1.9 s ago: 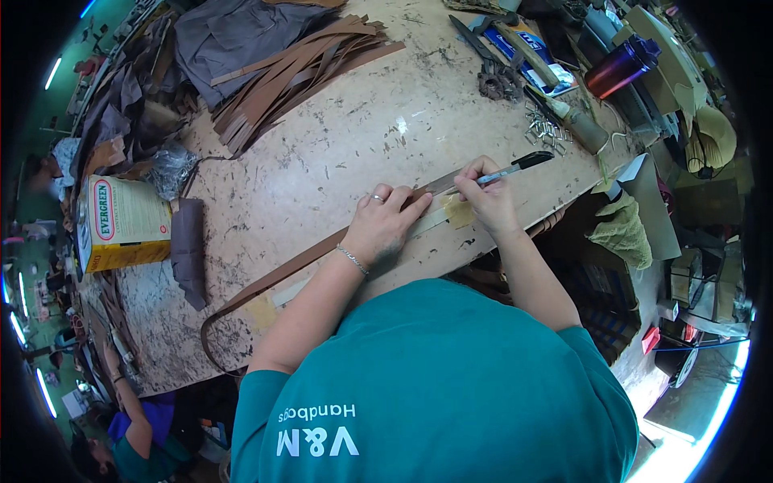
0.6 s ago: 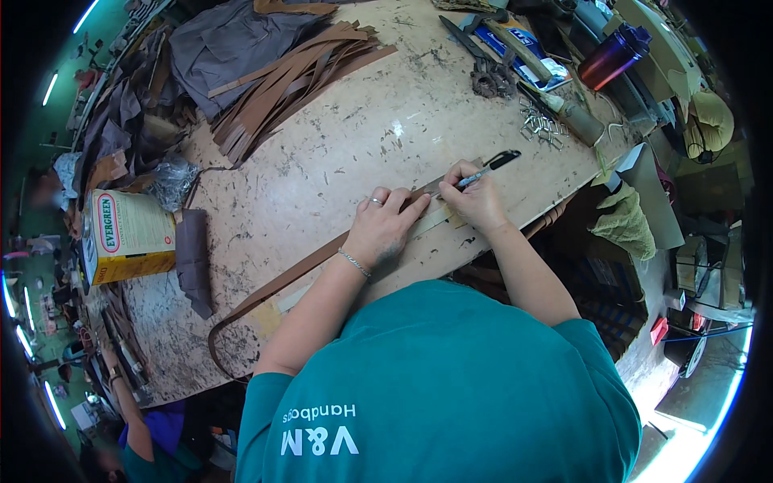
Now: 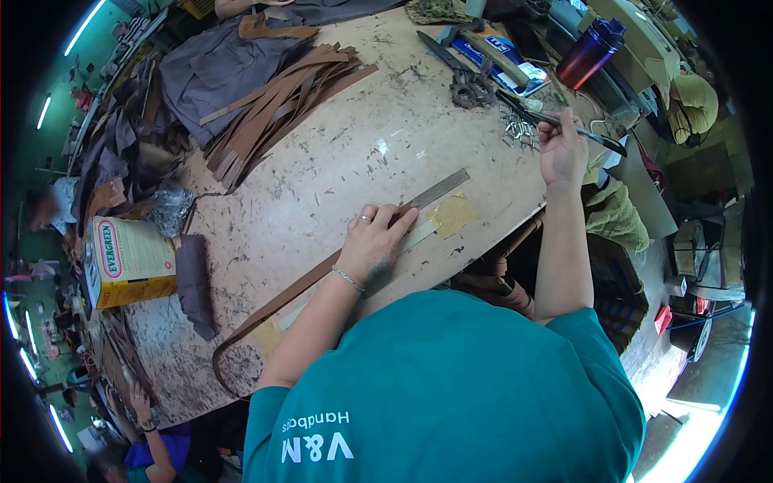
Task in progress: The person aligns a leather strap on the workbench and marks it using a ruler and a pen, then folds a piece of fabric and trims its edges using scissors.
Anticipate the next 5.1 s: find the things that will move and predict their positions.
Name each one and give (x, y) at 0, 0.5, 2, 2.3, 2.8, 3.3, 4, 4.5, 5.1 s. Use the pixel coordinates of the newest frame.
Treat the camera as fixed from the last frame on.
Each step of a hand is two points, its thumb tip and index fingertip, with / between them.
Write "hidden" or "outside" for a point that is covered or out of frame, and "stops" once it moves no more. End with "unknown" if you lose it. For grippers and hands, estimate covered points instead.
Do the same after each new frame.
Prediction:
black-capped pen: (581, 132) (547, 157) (524, 124) (518, 124) (604, 113) (583, 115) stops
long brown leather strap: (308, 280) (306, 279) (307, 280) (308, 277) (322, 269) (334, 261) (313, 274) (327, 280) (628, 321)
left hand: (395, 237)/(412, 211) (390, 236)/(411, 211) (396, 236)/(413, 212) (393, 236)/(412, 212) (387, 233)/(406, 209) (337, 202)/(329, 185) (316, 275)/(305, 264) (316, 295)/(315, 276) (379, 377)/(348, 281)
right hand: (561, 111)/(557, 119) (525, 143)/(521, 149) (499, 111)/(505, 119) (490, 116)/(498, 125) (587, 110)/(595, 123) (591, 102)/(599, 105) (469, 182)/(464, 157) (560, 163)/(565, 142) (683, 204)/(687, 188)

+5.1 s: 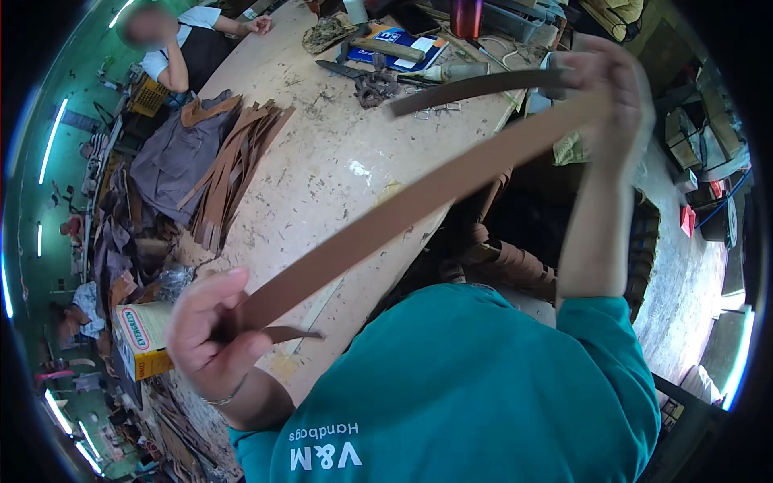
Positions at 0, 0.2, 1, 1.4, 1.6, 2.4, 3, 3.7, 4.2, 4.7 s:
long brown leather strap: (423, 197) (526, 205) (592, 173) (549, 190) (537, 170) hidden hidden hidden hidden hidden
dark grey-purple fabric piece: (213, 336) (213, 336) (213, 336) (213, 336) (213, 336) (213, 336) (222, 317) (215, 309) (269, 277) (281, 276)
left hand: (277, 332)/(240, 265) (393, 277)/(395, 200) (505, 158)/(506, 151) (482, 169)/(466, 161) (490, 195)/(477, 178) (249, 376)/(238, 372) (238, 335)/(213, 332) (214, 306)/(207, 302) (329, 312)/(311, 293) (286, 329)/(263, 306)
right hand: (589, 69)/(584, 51) (698, 181)/(692, 152) (661, 225)/(659, 219) (600, 210)/(595, 205) (571, 185)/(567, 181) (322, 177)/(306, 167) (226, 295)/(225, 266) (238, 285)/(208, 259) (332, 274)/(317, 271) (335, 289)/(322, 282)

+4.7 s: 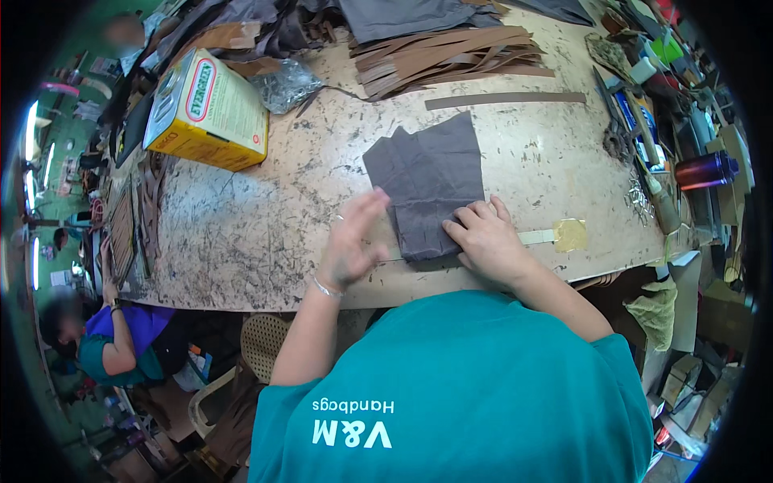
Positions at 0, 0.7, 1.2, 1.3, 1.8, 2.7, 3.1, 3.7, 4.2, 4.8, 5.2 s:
dark grey-purple fabric piece: (430, 187) (429, 189) (436, 191) (437, 192) (445, 172) (408, 180) (397, 126) (405, 127) (394, 161) (391, 177) (388, 182)
left hand: (401, 244)/(386, 196) (388, 179)/(380, 175) (405, 180)/(385, 160) (413, 194)/(387, 167) (434, 218)/(424, 196) (331, 207)/(341, 187) (299, 157)/(305, 169) (324, 147)/(317, 154) (407, 218)/(396, 191) (378, 197)/(364, 168) (377, 202)/(363, 173)
right hand: (462, 243)/(457, 227) (436, 173)/(443, 152) (444, 166)/(458, 144) (444, 165)/(460, 140) (460, 208)/(450, 174) (503, 204)/(489, 192) (479, 203)/(485, 183) (477, 176)/(473, 165) (414, 262)/(423, 245) (422, 257)/(427, 218) (422, 266)/(429, 220)

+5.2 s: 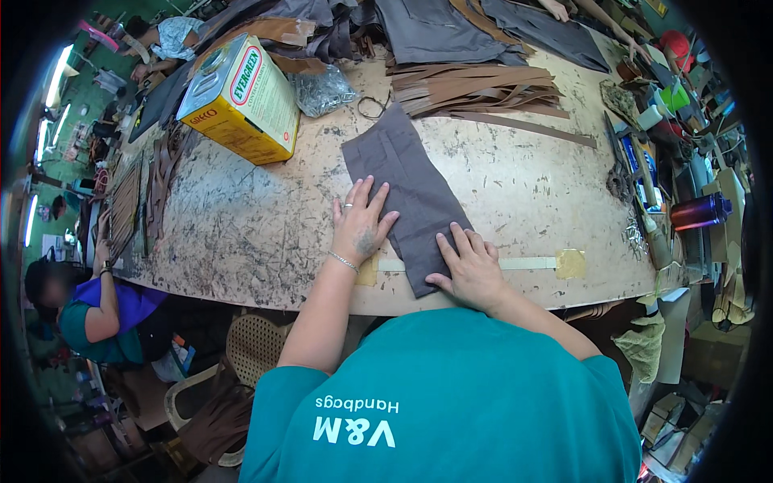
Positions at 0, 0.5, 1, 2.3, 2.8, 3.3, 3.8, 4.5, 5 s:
dark grey-purple fabric piece: (408, 198) (408, 199) (406, 212) (406, 197) (412, 195) (410, 191) (406, 187) (408, 166) (410, 168)
left hand: (394, 216)/(384, 186) (416, 311)/(424, 272) (402, 290)/(407, 270) (407, 254)/(409, 243) (388, 205)/(371, 178) (391, 209)/(368, 173) (389, 230)/(365, 178) (396, 174)/(375, 144) (410, 197)/(409, 166)
right hand: (431, 281)/(442, 238) (468, 283)/(461, 264) (455, 280)/(448, 261) (452, 243)/(448, 206) (436, 202)/(438, 182) (443, 211)/(442, 180) (443, 207)/(438, 198) (424, 173)/(425, 143) (420, 198)/(421, 159)

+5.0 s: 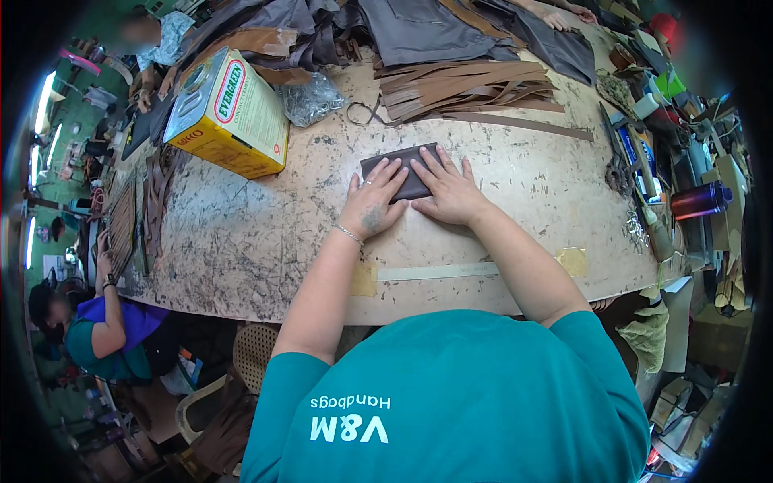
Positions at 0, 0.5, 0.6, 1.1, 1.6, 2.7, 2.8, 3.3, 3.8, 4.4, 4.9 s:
dark grey-purple fabric piece: (403, 173) (408, 215) (410, 212) (425, 222) (401, 200) (463, 271) (471, 269) (419, 254) (455, 236) (494, 245) (439, 197)
large scissors with wrapped handles: (614, 158) (614, 158) (614, 158) (614, 158) (614, 158) (614, 158) (614, 158) (614, 158) (614, 152) (571, 194) (553, 234)
left hand: (405, 202)/(403, 171) (385, 200)/(395, 195) (378, 176)/(391, 174) (385, 202)/(366, 161) (404, 200)/(421, 196) (468, 268)/(471, 248) (474, 267)/(475, 249) (422, 239)/(423, 224) (458, 222)/(455, 211) (508, 235)/(503, 230) (445, 165)/(442, 169)
right hand: (416, 203)/(415, 162) (436, 204)/(425, 197) (439, 204)/(429, 200) (453, 212)/(445, 208) (449, 218)/(431, 194) (493, 272)/(509, 215) (496, 271)/(512, 215) (621, 214)/(626, 204) (609, 163)/(613, 169) (533, 240)/(541, 229) (533, 285)/(551, 265)

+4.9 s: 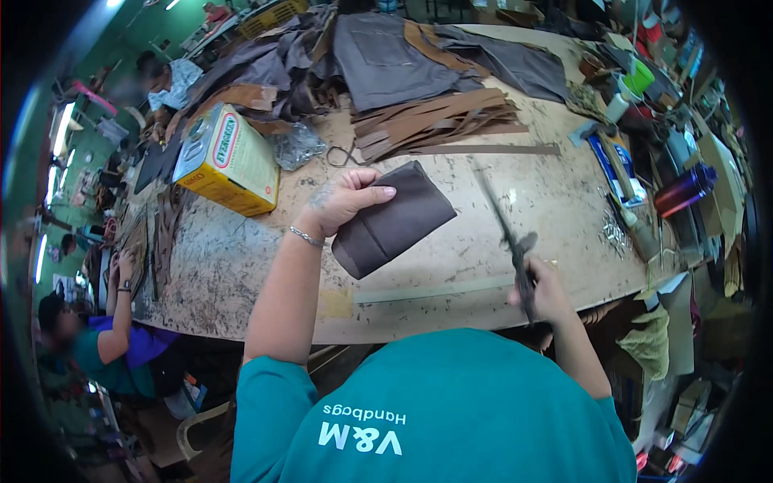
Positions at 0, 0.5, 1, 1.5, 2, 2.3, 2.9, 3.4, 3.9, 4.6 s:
dark grey-purple fabric piece: (393, 221) (407, 234) (412, 239) (412, 240) (416, 238) (418, 241) (436, 260) (439, 260) (436, 259) (441, 264)
large scissors with wrapped handles: (513, 245) (486, 277) (487, 280) (487, 282) (489, 283) (490, 285) (494, 280) stops
left hand: (395, 192)/(395, 196) (410, 207)/(407, 211) (416, 212)/(414, 217) (417, 210)/(415, 216) (420, 209)/(420, 213) (421, 212)/(422, 214) (448, 235)/(444, 238) (448, 229)/(445, 236) (448, 220)/(445, 231) (454, 229)/(453, 240)
right hand: (499, 297)/(519, 277) (492, 338)/(499, 315) (490, 340)/(499, 316) (490, 340)/(508, 325) (486, 341)/(510, 328) (486, 340)/(511, 331) (494, 343)/(506, 326) (487, 344)/(509, 328) (484, 341)/(506, 329) (503, 342)/(503, 328)

